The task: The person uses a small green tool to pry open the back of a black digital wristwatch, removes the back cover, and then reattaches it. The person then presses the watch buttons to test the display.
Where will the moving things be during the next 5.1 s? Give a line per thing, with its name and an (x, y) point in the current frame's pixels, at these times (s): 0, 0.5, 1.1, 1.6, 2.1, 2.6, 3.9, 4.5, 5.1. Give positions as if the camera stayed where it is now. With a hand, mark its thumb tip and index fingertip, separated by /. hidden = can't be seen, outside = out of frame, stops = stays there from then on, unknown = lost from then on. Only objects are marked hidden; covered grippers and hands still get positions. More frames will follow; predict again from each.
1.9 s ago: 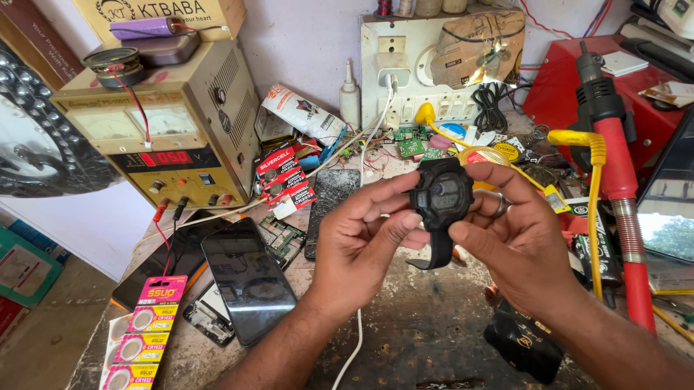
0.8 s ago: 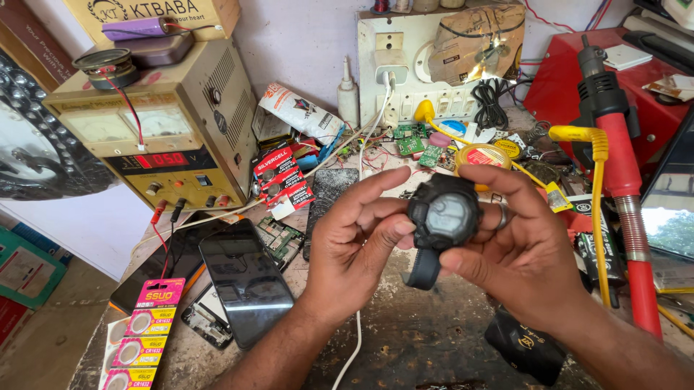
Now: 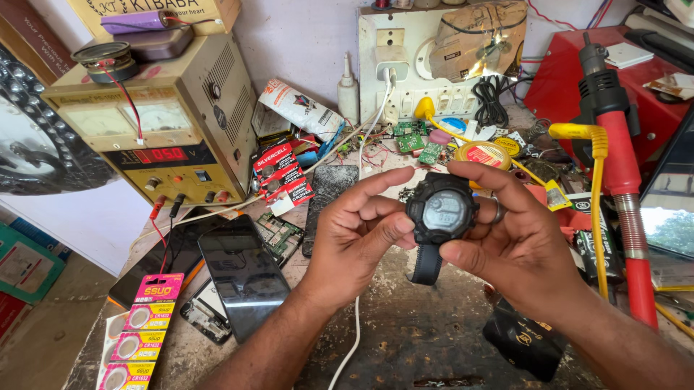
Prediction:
left hand: (409, 221)/(407, 172) (408, 220)/(398, 169) (409, 221)/(399, 168) (408, 220)/(398, 167) (412, 225)/(413, 182) (431, 249)/(415, 190) (430, 246)/(414, 189) (429, 246)/(413, 190) (438, 251)/(406, 155)

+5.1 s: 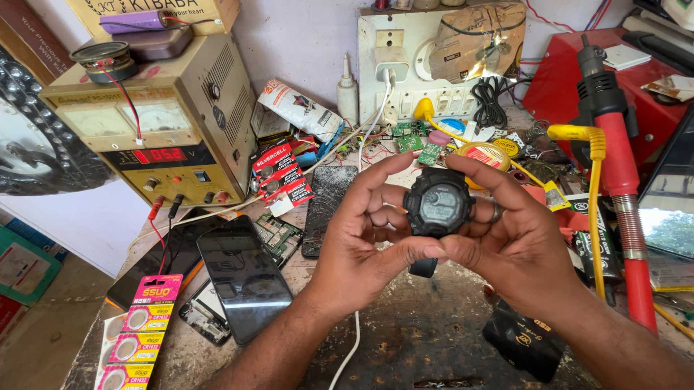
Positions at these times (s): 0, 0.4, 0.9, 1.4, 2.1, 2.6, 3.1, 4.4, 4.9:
left hand: (438, 252)/(406, 156) (436, 252)/(412, 170) (433, 246)/(406, 186) (431, 244)/(409, 186) (431, 241)/(393, 191) (424, 239)/(400, 217) (423, 238)/(404, 213) (430, 238)/(416, 179) (428, 241)/(411, 181)

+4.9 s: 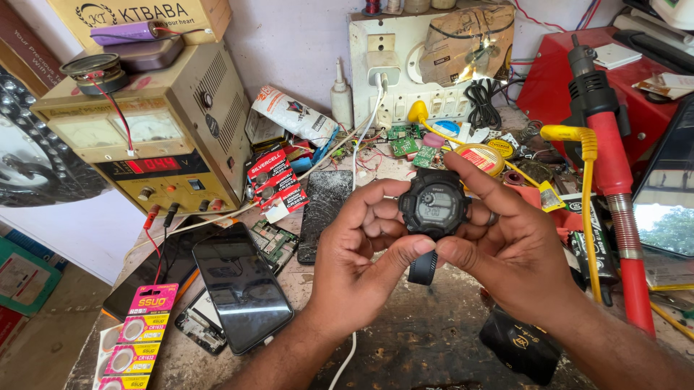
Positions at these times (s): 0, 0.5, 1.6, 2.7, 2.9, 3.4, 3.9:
black digital wristwatch: (435, 205) (428, 203) (420, 208) (418, 207) (419, 207) (418, 214) (409, 211)
left hand: (424, 244)/(405, 184) (424, 245)/(400, 161) (406, 230)/(407, 164) (422, 251)/(407, 159) (406, 245)/(406, 166) (398, 239)/(407, 174) (422, 250)/(405, 165)
right hand: (443, 250)/(453, 160) (439, 239)/(442, 167) (443, 236)/(433, 174) (438, 240)/(432, 173) (440, 240)/(434, 175) (436, 250)/(428, 182) (433, 245)/(428, 177)

